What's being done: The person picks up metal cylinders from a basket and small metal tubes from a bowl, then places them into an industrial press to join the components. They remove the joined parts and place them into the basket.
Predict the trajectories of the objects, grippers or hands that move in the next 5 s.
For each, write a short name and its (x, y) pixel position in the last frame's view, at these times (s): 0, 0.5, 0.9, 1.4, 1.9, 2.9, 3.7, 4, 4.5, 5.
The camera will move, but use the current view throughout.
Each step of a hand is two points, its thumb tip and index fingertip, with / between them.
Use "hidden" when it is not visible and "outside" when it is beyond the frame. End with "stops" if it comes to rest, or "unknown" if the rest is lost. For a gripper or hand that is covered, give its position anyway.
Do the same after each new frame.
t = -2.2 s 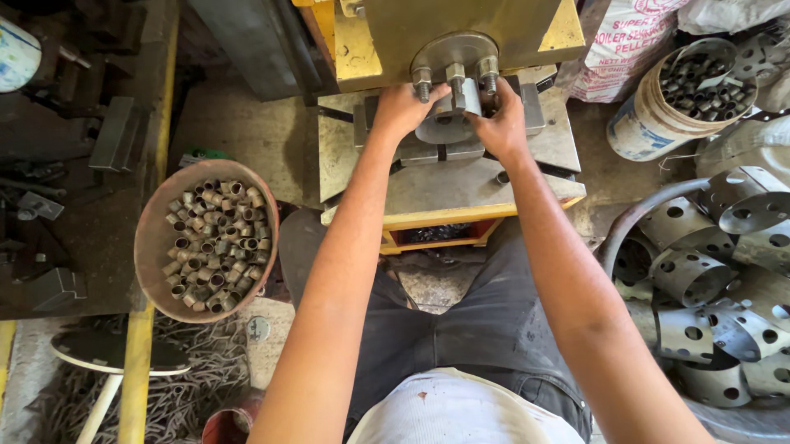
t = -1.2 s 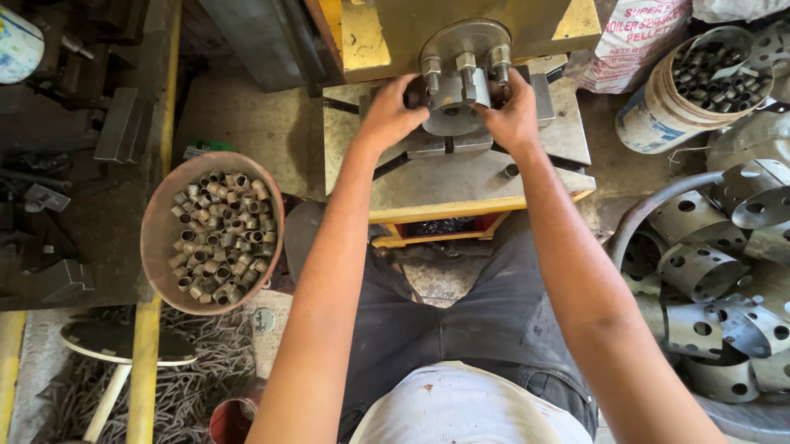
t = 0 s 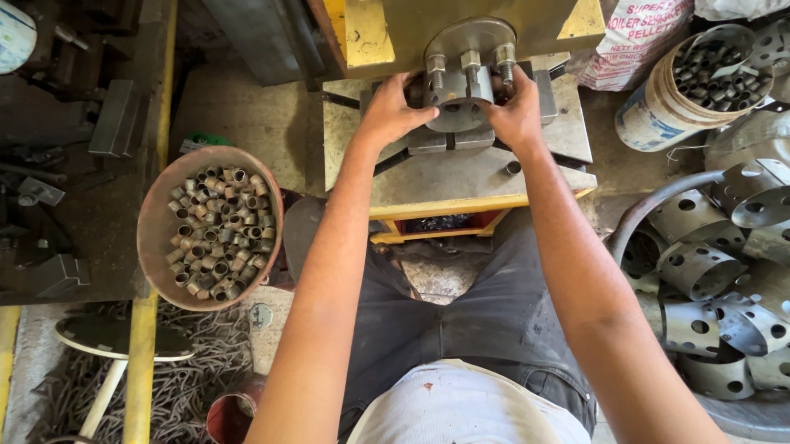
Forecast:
perforated metal cylinder with tube stubs: (458, 97) (457, 101) (464, 117) (613, 282) outside outside hidden hidden hidden hidden
perforated metal cylinder: hidden hidden hidden hidden hidden hidden (431, 262) (420, 281) (431, 262) (404, 254)
dark metal die block: (416, 91) (417, 96) (422, 118) (443, 184) (459, 235) (476, 253) hidden hidden hidden (314, 238)
left hand: (436, 114)/(415, 67) (436, 117)/(420, 71) (439, 143)/(416, 67) (497, 269)/(500, 205) (470, 239)/(478, 222) (469, 252)/(475, 241) (390, 224)/(430, 229) (373, 235)/(402, 244) (251, 250)/(229, 235) (328, 237)/(320, 221)
right hand: (477, 99)/(486, 75) (480, 101)/(488, 81) (482, 137)/(493, 87) (596, 312)/(630, 289) outside (730, 330)/(787, 304) (461, 292)/(471, 270) (426, 296)/(424, 246) (441, 285)/(453, 232) (428, 285)/(428, 227)

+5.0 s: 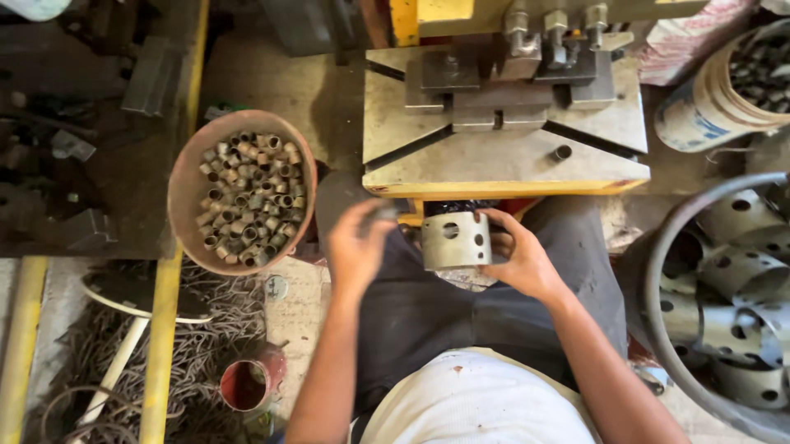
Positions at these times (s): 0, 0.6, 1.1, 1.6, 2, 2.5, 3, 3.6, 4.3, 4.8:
perforated metal cylinder: (457, 241) (517, 181) (524, 90) (524, 72) stops
small metal tube: (388, 213) (501, 164) (483, 66) hidden hidden hidden hidden hidden hidden hidden
dark metal die block: (368, 222) (475, 168) (465, 78) hidden hidden hidden hidden (486, 64) stops
left hand: (382, 222)/(374, 206) (500, 173)/(502, 148) (490, 78)/(478, 59) (499, 41)/(500, 37) (521, 43)/(498, 56) (522, 48)/(495, 53) (523, 47)/(503, 45) (509, 86)/(485, 33) (508, 85)/(478, 38) (509, 85)/(490, 41)
right hand: (481, 272)/(481, 214) (526, 207)/(542, 155) (536, 107)/(550, 62) (537, 83)/(546, 51) (532, 83)/(546, 49) (537, 76)/(553, 50) (542, 70)/(552, 53) (547, 69)/(555, 49) (549, 68)/(556, 56) (544, 74)/(555, 53)

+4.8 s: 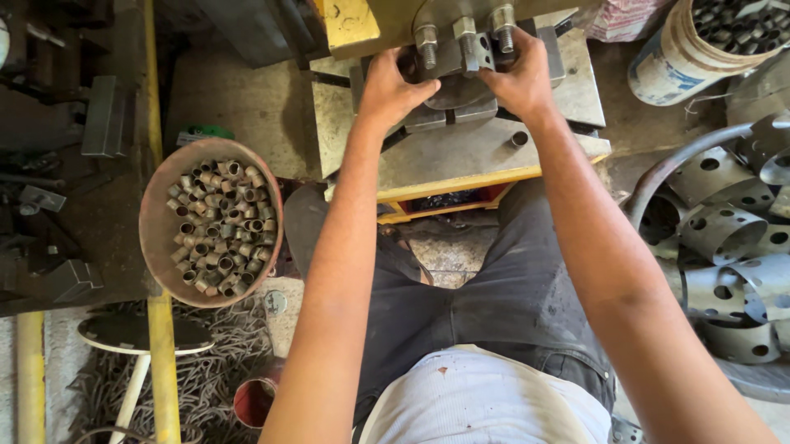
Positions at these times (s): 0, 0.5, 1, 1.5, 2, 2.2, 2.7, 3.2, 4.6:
perforated metal cylinder: (457, 72) (436, 125) (410, 157) (449, 81) (456, 56) (459, 57) (456, 62) (456, 60) (459, 56)
small metal tube: hidden (402, 117) (370, 146) hidden hidden hidden hidden hidden hidden
small metal tube: hidden hidden hidden (275, 191) (412, 33) hidden hidden hidden hidden
dark metal die block: (410, 65) (387, 140) (390, 112) (392, 80) (395, 45) hidden hidden hidden (407, 48)
left hand: (438, 85)/(414, 37) (403, 166)/(366, 104) (261, 211)/(258, 188) (286, 180)/(275, 171) (428, 40)/(409, 22) (450, 30)/(431, 28) (448, 35)/(435, 34) (445, 29)/(420, 55) (430, 60)/(399, 23)
right hand: (476, 68)/(485, 45) (437, 160)/(456, 110) (420, 181)/(433, 136) (458, 106)/(487, 56) (464, 62)/(481, 25) (462, 65)/(481, 26) (461, 70)/(483, 25) (466, 63)/(485, 29) (474, 55)/(488, 27)

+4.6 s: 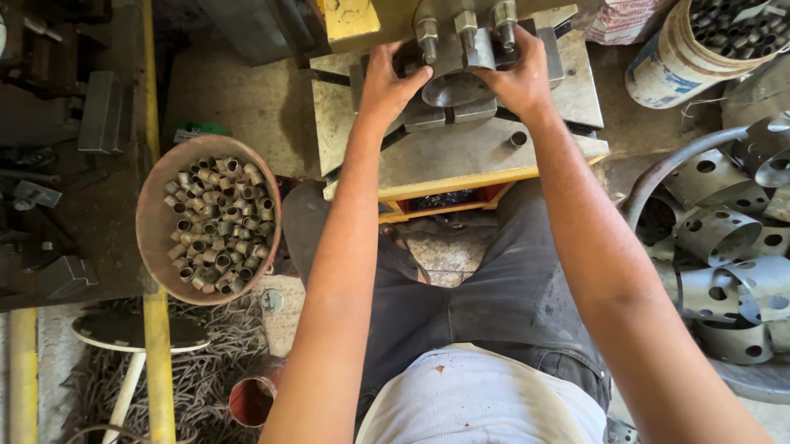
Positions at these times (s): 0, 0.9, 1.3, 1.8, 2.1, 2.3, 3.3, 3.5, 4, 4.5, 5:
perforated metal cylinder: (458, 68) (446, 75) (413, 164) (396, 187) (409, 172) (448, 131) (482, 75) (482, 73) (483, 65) (481, 73) (476, 80)
small metal tube: hidden hidden (373, 159) (357, 184) hidden hidden hidden hidden hidden hidden hidden
dark metal die block: (407, 59) (400, 76) (349, 172) hidden hidden hidden hidden hidden hidden hidden hidden
left hand: (429, 71)/(401, 35) (428, 106)/(383, 39) (359, 203)/(334, 157) (276, 219)/(266, 196) (266, 223)/(239, 215) (255, 225)/(239, 221) (469, 52)/(466, 46) (472, 50)/(459, 48) (477, 39)/(453, 50) (474, 43)/(450, 55) (463, 48)/(443, 46)
right hand: (472, 67)/(487, 41) (460, 98)/(483, 38) (423, 189)/(431, 147) (412, 213)/(418, 169) (425, 200)/(442, 152) (456, 161)/(483, 106) (493, 91)/(504, 43) (492, 88)/(504, 43) (490, 80)/(505, 32) (488, 79)/(501, 40) (486, 85)/(510, 39)

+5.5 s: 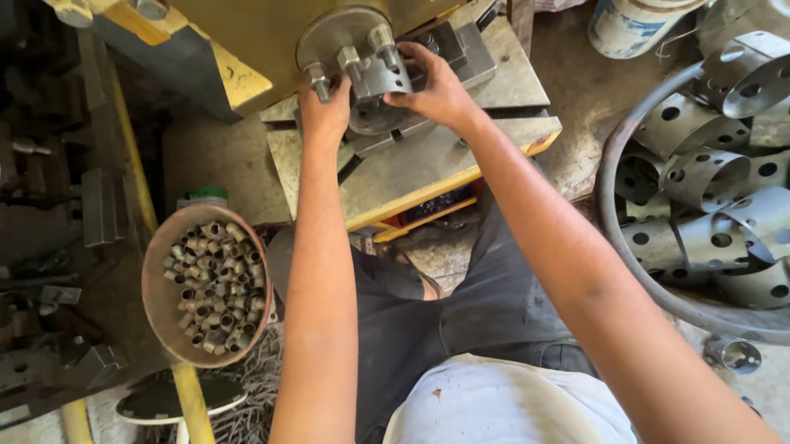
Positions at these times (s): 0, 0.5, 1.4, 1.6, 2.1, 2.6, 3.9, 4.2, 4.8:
perforated metal cylinder: (380, 96) (380, 96) (397, 88) (397, 96) (453, 115) (497, 153) (535, 138) (521, 144) (515, 143)
small metal tube: hidden hidden hidden hidden (403, 128) (451, 148) (497, 115) (479, 128) (475, 126)
small metal tube: hidden hidden (379, 186) (382, 184) (378, 184) (356, 168) hidden hidden hidden
small dark metal tube: (458, 144) (458, 144) (458, 144) (458, 144) hidden hidden (374, 107) hidden hidden
dark metal die block: hidden hidden (369, 198) (373, 198) (369, 198) (341, 164) (359, 116) hidden hidden
left hand: (349, 74)/(338, 69) (367, 70)/(347, 62) (385, 190)/(369, 179) (390, 199)/(372, 180) (383, 198)/(366, 177) (357, 168)/(354, 160) (391, 109)/(368, 101) (374, 63)/(347, 67) (381, 56)/(360, 59)
right hand: (389, 103)/(396, 48) (388, 105)/(398, 51) (410, 90)/(413, 56) (418, 103)/(419, 54) (472, 133)/(483, 81) (513, 167)/(530, 123) (551, 151)/(575, 122) (535, 157)/(561, 123) (531, 158)/(555, 124)

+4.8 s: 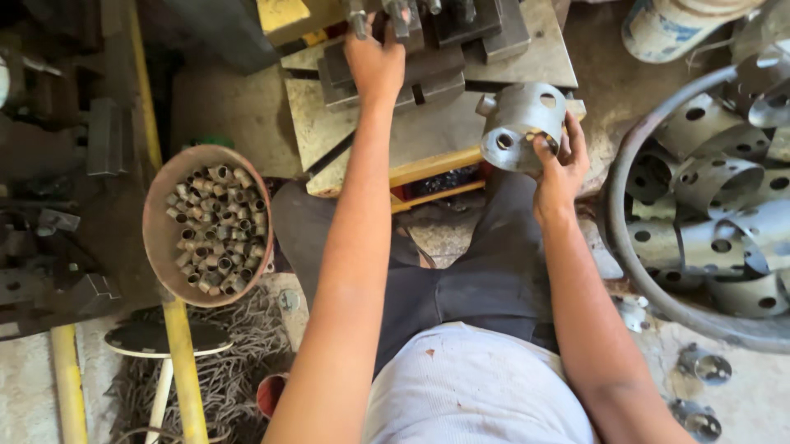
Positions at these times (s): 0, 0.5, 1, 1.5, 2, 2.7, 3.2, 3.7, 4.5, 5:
perforated metal cylinder: (523, 127) (522, 131) (507, 136) (410, 58) (412, 55) (418, 55) (415, 45) (416, 54) stops
small metal tube: (486, 105) (484, 111) (469, 116) hidden hidden hidden hidden hidden hidden hidden
left hand: (402, 19)/(381, 21) (390, 23)/(374, 26) (369, 19)/(351, 24) (342, 59)/(323, 43) (384, 21)/(377, 29) unknown
right hand: (536, 143)/(566, 112) (535, 144)/(563, 114) (520, 149)/(547, 115) (426, 66)/(439, 18) (420, 51)/(430, 31) (424, 41)/(443, 16) (421, 43)/(442, 18) (427, 39)/(451, 17) (423, 43)/(436, 23) (422, 40)/(438, 24)

